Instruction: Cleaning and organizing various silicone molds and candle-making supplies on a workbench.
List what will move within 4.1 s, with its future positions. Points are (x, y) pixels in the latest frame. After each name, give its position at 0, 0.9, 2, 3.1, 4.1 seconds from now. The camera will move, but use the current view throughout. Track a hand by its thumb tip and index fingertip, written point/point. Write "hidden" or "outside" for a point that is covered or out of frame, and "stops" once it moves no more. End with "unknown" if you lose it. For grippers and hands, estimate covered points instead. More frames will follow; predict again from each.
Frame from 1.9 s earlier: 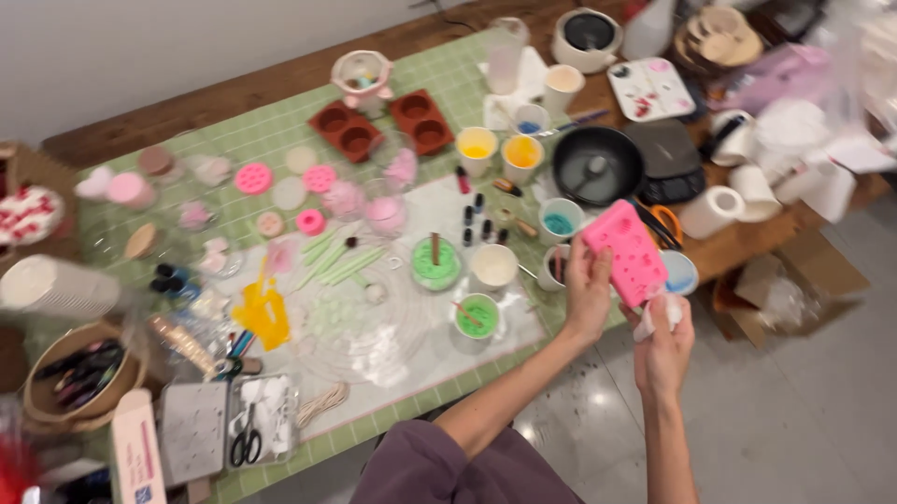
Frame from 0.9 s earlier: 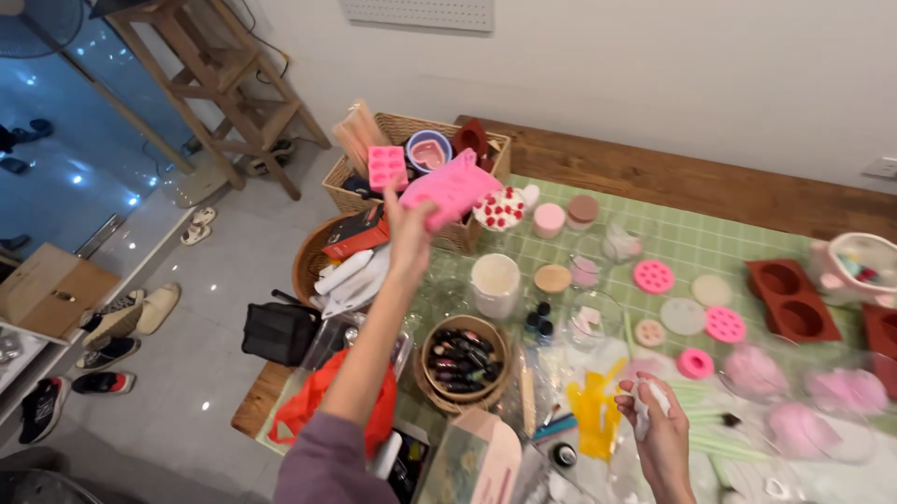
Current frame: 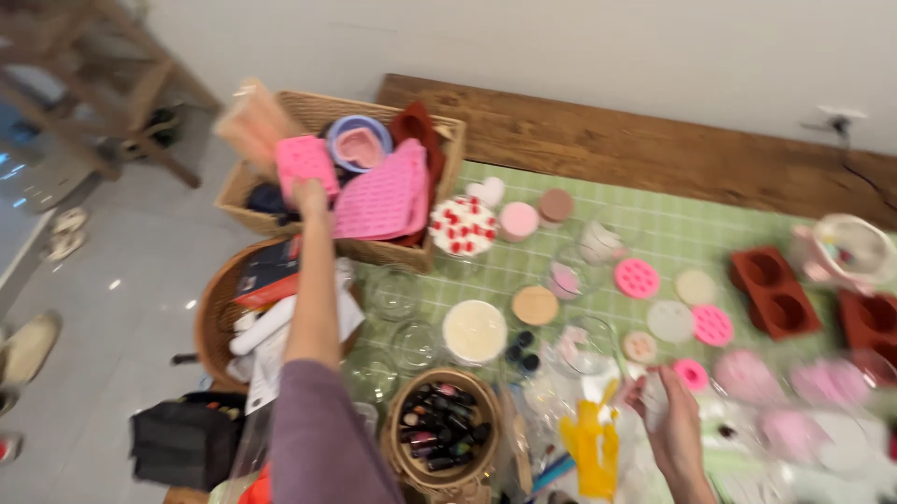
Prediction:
pink rectangular silicone mold: (304, 164) (313, 187) stops
crumpled white tissue: (653, 398) (708, 496) outside outside outside
round pink silicone mold with holes: (636, 277) (614, 270) outside outside outside
left hand: (314, 175)/(301, 162) (612, 290)/(622, 256) outside outside outside
right hand: (669, 371)/(649, 371) (722, 481)/(710, 457) outside outside outside

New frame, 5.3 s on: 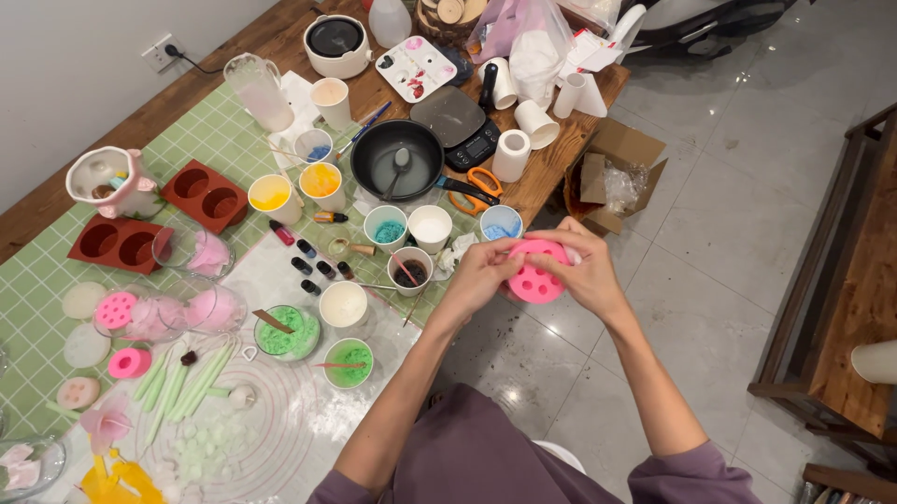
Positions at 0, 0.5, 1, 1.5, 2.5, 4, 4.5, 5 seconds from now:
crumpled white tissue: (572, 256) (579, 258) (566, 275) (567, 270) (249, 428) hidden hidden hidden
round pink silicone mold with holes: (537, 270) (533, 248) (537, 235) (455, 213) (164, 362) (51, 408) (28, 397) (37, 415)
left hand: (522, 260)/(533, 246) (518, 246)/(528, 232) (520, 231)/(525, 215) (439, 209)/(445, 194) (156, 345)/(133, 332) (43, 363)/(40, 353) (8, 358)/(5, 358) (33, 358)/(16, 343)
right hand: (530, 262)/(528, 236) (587, 225)/(565, 234) (542, 264)/(538, 250) (547, 253)/(536, 253) (224, 439)/(225, 451) (93, 340)/(92, 350) (105, 335)/(109, 343) (90, 345)/(95, 353)

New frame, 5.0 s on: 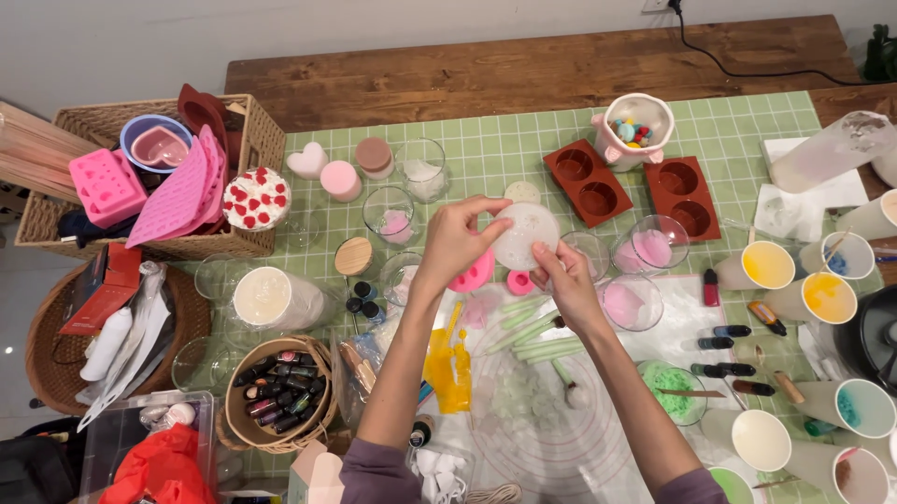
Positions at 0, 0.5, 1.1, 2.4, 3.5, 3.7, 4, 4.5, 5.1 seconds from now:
crumpled white tissue: hidden hidden hidden (619, 232) hidden hidden hidden hidden outside
round pink silicone mold with holes: (472, 266) (478, 260) (460, 219) (496, 198) (480, 233) (479, 234) (467, 234) (511, 252) outside
round translucent white silicone mold: (526, 237) (524, 243) (530, 234) (512, 206) (511, 238) (509, 237) (494, 241) (537, 260) outside
round cream silicone mold: (523, 195) (523, 195) (523, 195) hidden (538, 227) (537, 230) (519, 233) (565, 258) outside
left hand: (509, 225)/(508, 202) (493, 200)/(508, 214) (448, 200)/(455, 177) (505, 189)/(498, 188) (495, 236)/(487, 212) (494, 236)/(488, 212) (484, 233)/(477, 213) (529, 252)/(520, 231) outside
right hand: (538, 245)/(525, 248) (537, 253)/(525, 255) (558, 238)/(539, 254) (599, 215)/(591, 220) (546, 219)/(540, 199) (547, 215)/(537, 201) (533, 213)/(522, 204) (582, 226)/(563, 230) outside

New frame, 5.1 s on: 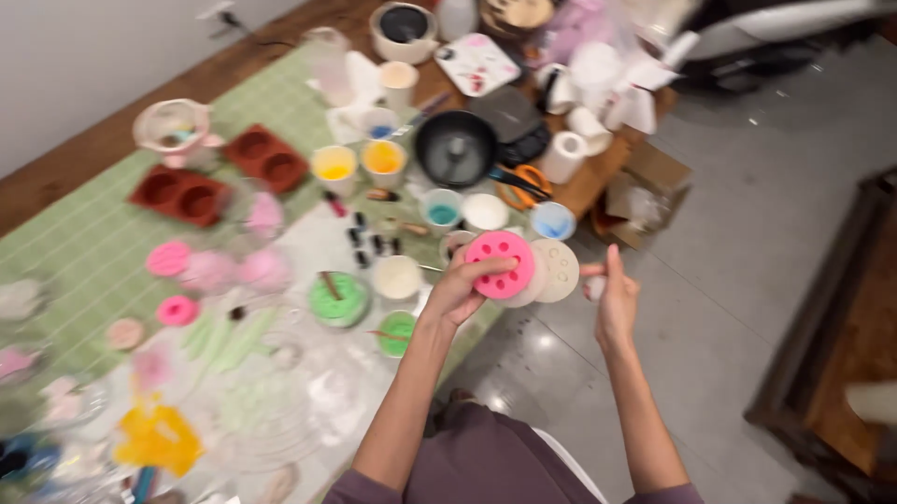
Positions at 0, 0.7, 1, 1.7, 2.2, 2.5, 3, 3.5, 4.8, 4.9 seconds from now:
crumpled white tissue: (596, 287) (645, 297) (667, 302) (644, 280) (674, 268) (669, 270) (668, 277) hidden outside outside
round pink silicone mold with holes: (499, 263) (617, 266) (617, 258) (596, 236) (597, 196) (610, 211) (608, 221) (617, 230) outside outside
round translucent white silicone mold: (520, 279) (634, 277) (630, 274) (611, 250) (618, 218) (631, 228) (629, 233) (619, 260) outside outside
round cream silicone mold: (551, 270) (650, 281) (658, 277) (637, 241) (650, 237) (651, 228) (648, 230) (629, 267) hidden hidden
left hand: (508, 263)/(512, 241) (632, 272)/(629, 252) (632, 259)/(630, 243) (610, 232)/(608, 220) (610, 182)/(616, 171) (620, 200)/(624, 195) (610, 207)/(613, 202) (633, 233)/(613, 220) outside outside
right hand: (611, 255)/(581, 274) (665, 268)/(652, 260) (674, 269)/(675, 254) (654, 248)/(634, 243) (676, 232)/(658, 233) (677, 236)/(653, 236) (676, 251)/(660, 258) (639, 239)/(630, 255) outside outside

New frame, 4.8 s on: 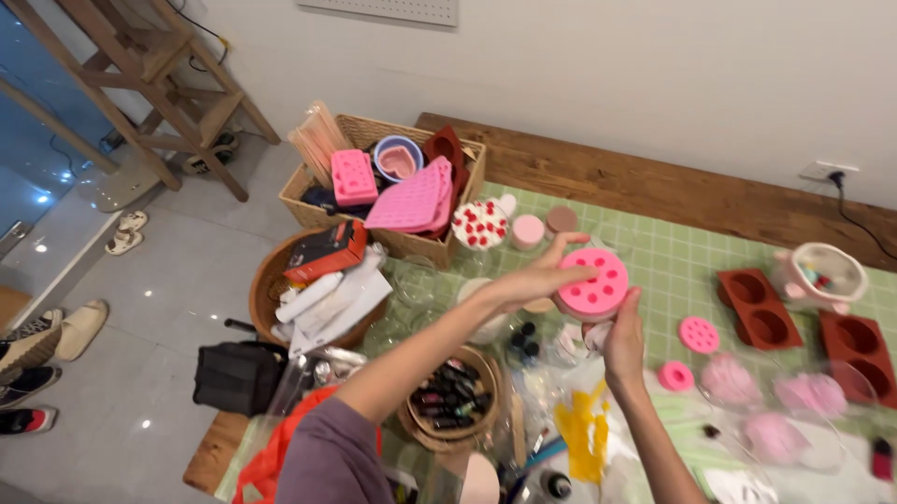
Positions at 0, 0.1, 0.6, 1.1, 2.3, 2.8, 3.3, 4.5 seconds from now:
crumpled white tissue: (597, 335) (580, 308) (581, 286) (584, 304) (562, 293) (570, 293) (572, 291) (695, 481)
round pink silicone mold with holes: (591, 281) (557, 239) (395, 163) (404, 178) (380, 140) (322, 166) (317, 204) hidden
round translucent white silicone mold: (580, 309) (544, 266) (409, 176) hidden (365, 139) hidden hidden hidden
left hand: (594, 269)/(583, 239) (560, 231)/(552, 199) (392, 163)/(369, 165) (395, 185)/(382, 176) (382, 147)/(358, 146) (305, 160)/(293, 156) (300, 198)/(294, 200) (653, 352)/(656, 347)
right hand: (641, 292)/(595, 307) (608, 261)/(572, 273) (589, 248)/(564, 257) (591, 266)/(566, 272) (564, 258)/(539, 269) (573, 256)/(548, 268) (572, 254)/(548, 266) (702, 444)/(683, 437)

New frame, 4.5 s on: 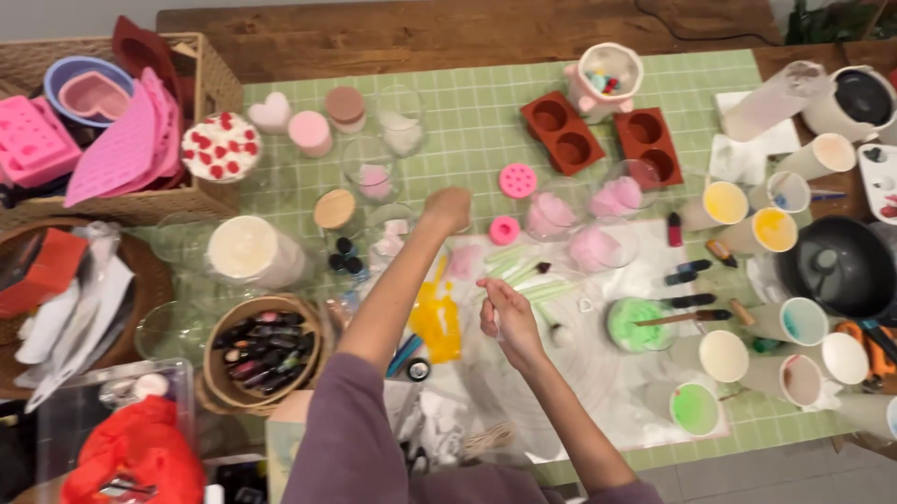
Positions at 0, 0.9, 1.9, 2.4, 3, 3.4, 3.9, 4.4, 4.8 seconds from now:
crumpled white tissue: (493, 316) (652, 342) outside outside outside outside outside outside outside
small translucent peach round mold: hidden (622, 317) outside outside outside outside outside outside outside
left hand: (460, 212)/(464, 206) (607, 327)/(596, 278) outside outside outside outside outside outside outside
right hand: (492, 283)/(478, 284) (664, 334)/(650, 313) outside outside outside outside outside outside outside

